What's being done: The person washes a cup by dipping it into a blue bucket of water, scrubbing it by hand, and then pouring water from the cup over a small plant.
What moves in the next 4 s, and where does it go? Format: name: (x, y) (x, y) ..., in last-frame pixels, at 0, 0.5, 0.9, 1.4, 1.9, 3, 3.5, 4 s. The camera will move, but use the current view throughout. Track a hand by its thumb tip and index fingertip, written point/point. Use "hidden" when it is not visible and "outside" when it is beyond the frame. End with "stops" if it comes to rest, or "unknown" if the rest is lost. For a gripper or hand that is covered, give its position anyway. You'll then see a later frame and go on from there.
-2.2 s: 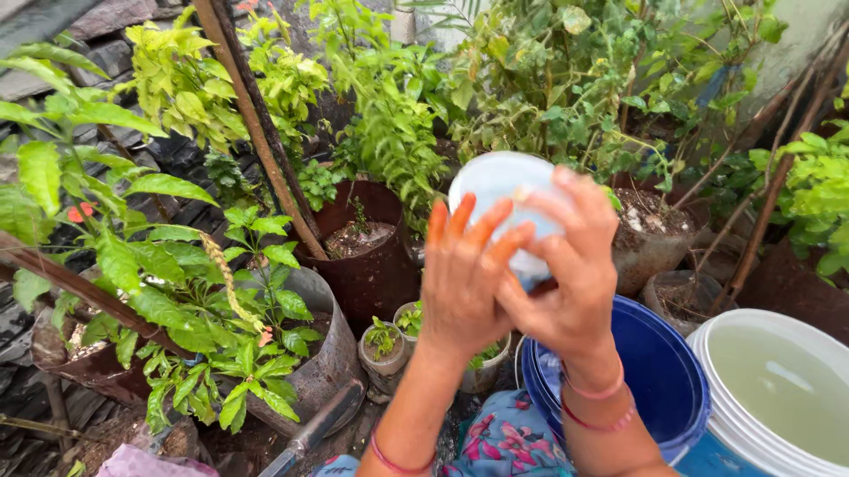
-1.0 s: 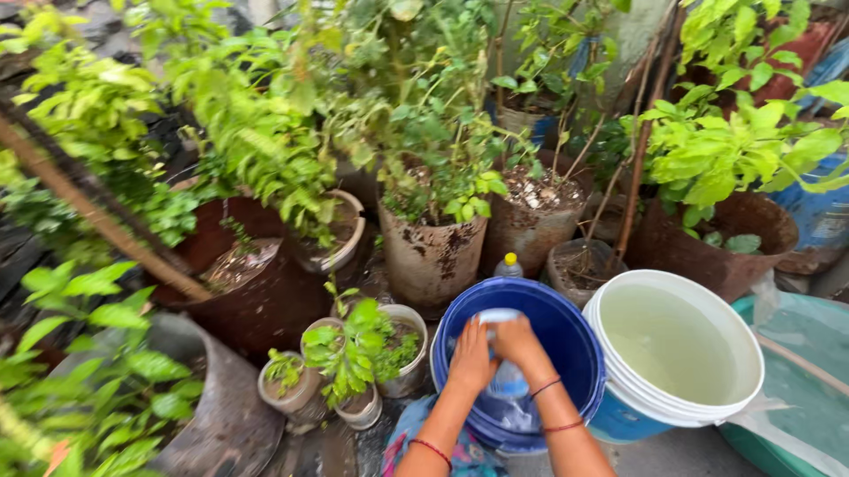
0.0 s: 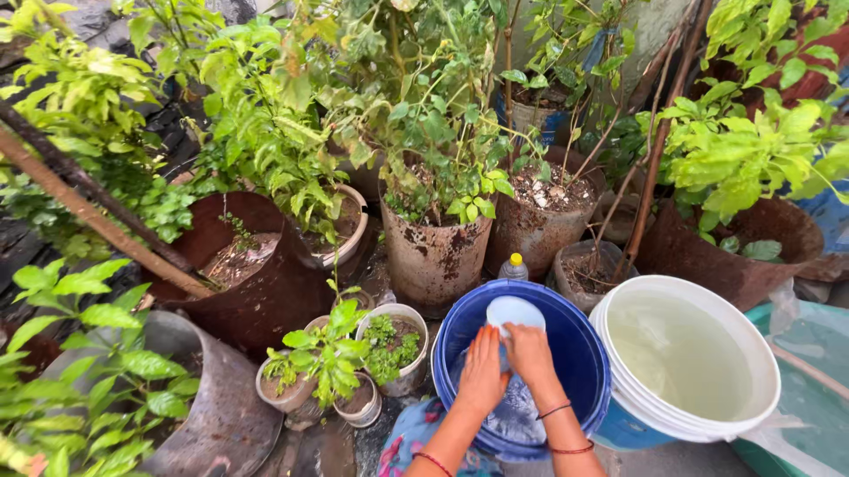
small white and blue plastic cup: (513, 334) (465, 361) (478, 413) (369, 408) (440, 351) (501, 391) (505, 384) (507, 351)
left hand: (508, 376)/(492, 330) (489, 398)/(428, 341) (485, 470)/(439, 468) (373, 384)/(333, 343) (437, 409)/(360, 372) (506, 385)/(479, 341) (502, 396)/(486, 353) (507, 372)/(482, 323)
right hand: (502, 339)/(504, 328) (446, 365)/(472, 358) (448, 448)/(491, 455) (346, 386)/(355, 365) (397, 367)/(428, 356) (486, 359)/(479, 348) (490, 352)/(487, 344) (494, 344)/(496, 332)

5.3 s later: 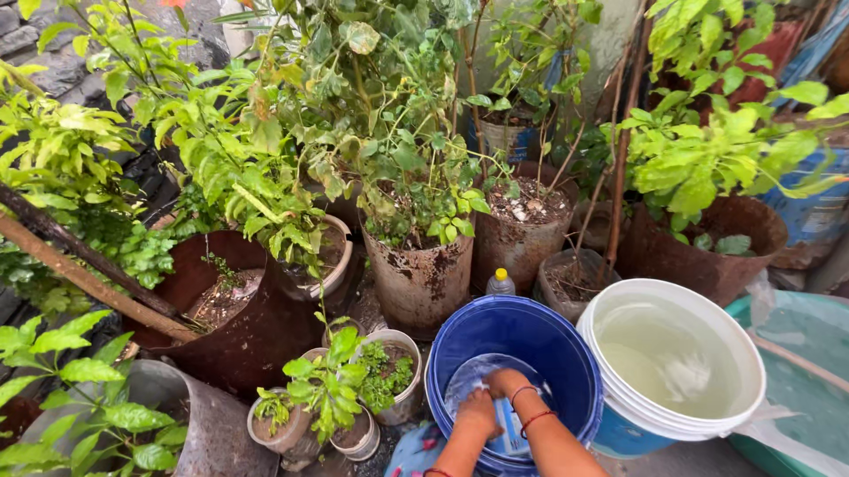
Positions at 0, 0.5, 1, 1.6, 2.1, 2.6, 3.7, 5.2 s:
small white and blue plastic cup: (504, 419) (500, 396) (485, 340) (395, 378) (343, 345) (496, 371) (495, 357) (433, 346)
left hand: (503, 429)/(482, 385) (507, 419)/(485, 372) (498, 386)/(459, 335) (411, 414)/(350, 383) (349, 328)/(298, 298) (495, 378)/(463, 335) (501, 393)/(476, 348) (436, 344)/(393, 308)
right hand: (484, 397)/(475, 384) (485, 376)/(485, 364) (481, 349)/(484, 339) (368, 433)/(427, 433) (319, 327)/(328, 305) (479, 364)/(484, 345) (486, 364)/(485, 352) (416, 335)/(428, 317)

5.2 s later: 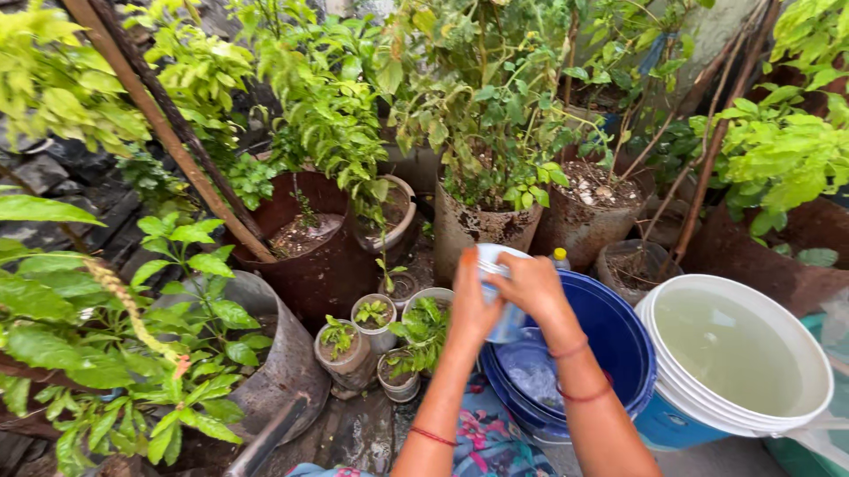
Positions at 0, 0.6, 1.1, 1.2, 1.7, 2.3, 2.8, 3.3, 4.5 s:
small white and blue plastic cup: (500, 291) (544, 390) (547, 368) (547, 339) (529, 288) (458, 296) (299, 322) (394, 213) (550, 380)
left hand: (502, 291)/(469, 252) (530, 389)/(522, 370) (546, 384)/(528, 339) (549, 377)/(531, 332) (536, 319)/(503, 274) (473, 370)/(437, 357) (306, 306)/(252, 282) (358, 268)/(303, 224) (550, 383)/(537, 348)
right hand: (487, 278)/(498, 267) (528, 370)/(513, 362) (531, 342)/(528, 332) (537, 332)/(534, 323) (516, 292)/(529, 279) (420, 356)/(476, 331) (282, 310)/(279, 282) (348, 242)/(371, 219) (539, 360)/(534, 353)

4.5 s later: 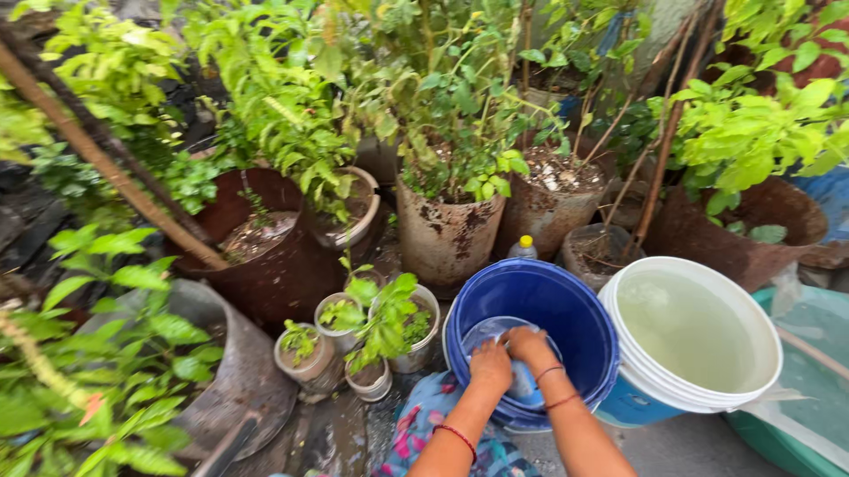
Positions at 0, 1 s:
small white and blue plastic cup: (515, 368) (520, 312)
left hand: (515, 371)/(502, 337) (516, 356)/(503, 310)
right hand: (503, 349)/(499, 342) (511, 313)/(507, 303)

